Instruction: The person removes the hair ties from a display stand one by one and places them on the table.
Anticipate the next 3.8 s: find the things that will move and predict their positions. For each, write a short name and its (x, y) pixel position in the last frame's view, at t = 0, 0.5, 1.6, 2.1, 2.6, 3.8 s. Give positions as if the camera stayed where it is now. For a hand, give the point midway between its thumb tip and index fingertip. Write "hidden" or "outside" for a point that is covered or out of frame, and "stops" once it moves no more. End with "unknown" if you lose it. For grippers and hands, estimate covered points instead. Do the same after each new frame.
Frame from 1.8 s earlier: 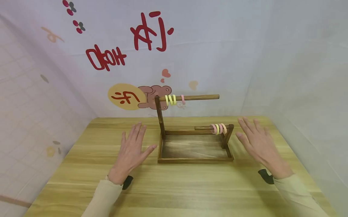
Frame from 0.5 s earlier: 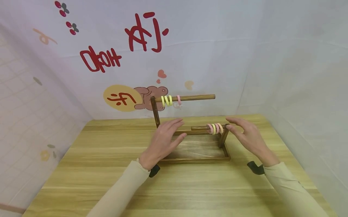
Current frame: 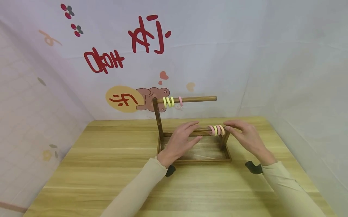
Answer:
pink hair tie: (212, 130) (212, 130) (210, 130) (207, 129) (204, 129) (198, 129)
left hand: (202, 133) (214, 130) (212, 130) (209, 130) (207, 130) (200, 129)

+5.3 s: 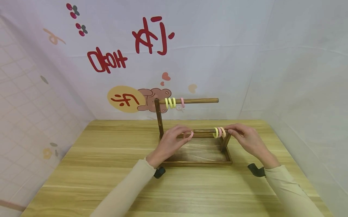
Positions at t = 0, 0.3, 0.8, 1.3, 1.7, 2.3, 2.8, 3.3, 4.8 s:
pink hair tie: (191, 135) (188, 139) (181, 148) (175, 158) (170, 165) (167, 173) (165, 176) (163, 178) (164, 180)
left hand: (193, 136) (190, 141) (185, 149) (180, 161) (174, 168) (171, 175) (169, 179) (167, 180) (204, 136)

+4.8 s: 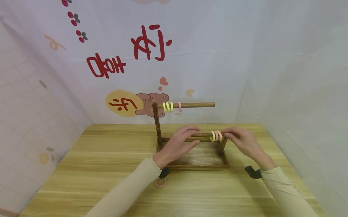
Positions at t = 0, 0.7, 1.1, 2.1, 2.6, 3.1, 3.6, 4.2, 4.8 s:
yellow hair tie: (213, 136) (213, 136) (213, 136) (212, 135) (211, 135) (209, 135) (206, 134) (201, 134) (198, 134)
left hand: (201, 139) (216, 137) (215, 138) (214, 136) (212, 136) (210, 135) (208, 135) (203, 134) (200, 135)

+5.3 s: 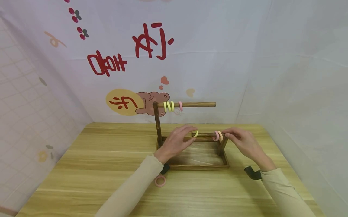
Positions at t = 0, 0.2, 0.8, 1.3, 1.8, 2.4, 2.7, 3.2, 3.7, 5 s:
yellow hair tie: (196, 134) (195, 134) (192, 136) (188, 140) (185, 149) (183, 155) (181, 160) (178, 168) (175, 175) (172, 179)
left hand: (198, 135) (197, 135) (194, 138) (191, 142) (189, 151) (186, 158) (183, 163) (181, 171) (178, 177) (176, 182)

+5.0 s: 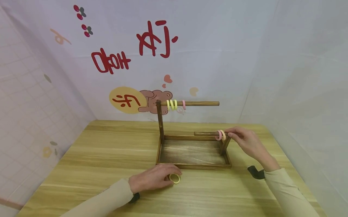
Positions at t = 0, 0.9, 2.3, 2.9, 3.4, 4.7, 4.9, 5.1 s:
pink hair tie: (219, 135) (219, 135) (219, 135) (219, 135) (219, 135) (210, 134) stops
left hand: (178, 181) (185, 163) (221, 137) (223, 137) (221, 136) (212, 135) stops

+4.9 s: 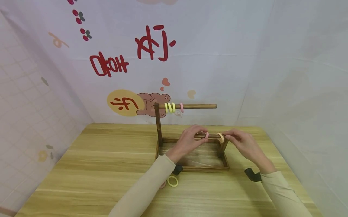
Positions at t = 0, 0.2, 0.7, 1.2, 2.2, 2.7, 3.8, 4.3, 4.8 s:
pink hair tie: (207, 136) (205, 136) (202, 135) (199, 136) (194, 137) (190, 140) (188, 155) (187, 170) (186, 178)
left hand: (209, 137) (207, 137) (204, 137) (201, 137) (196, 138) (192, 141) (191, 159) (191, 173) (189, 183)

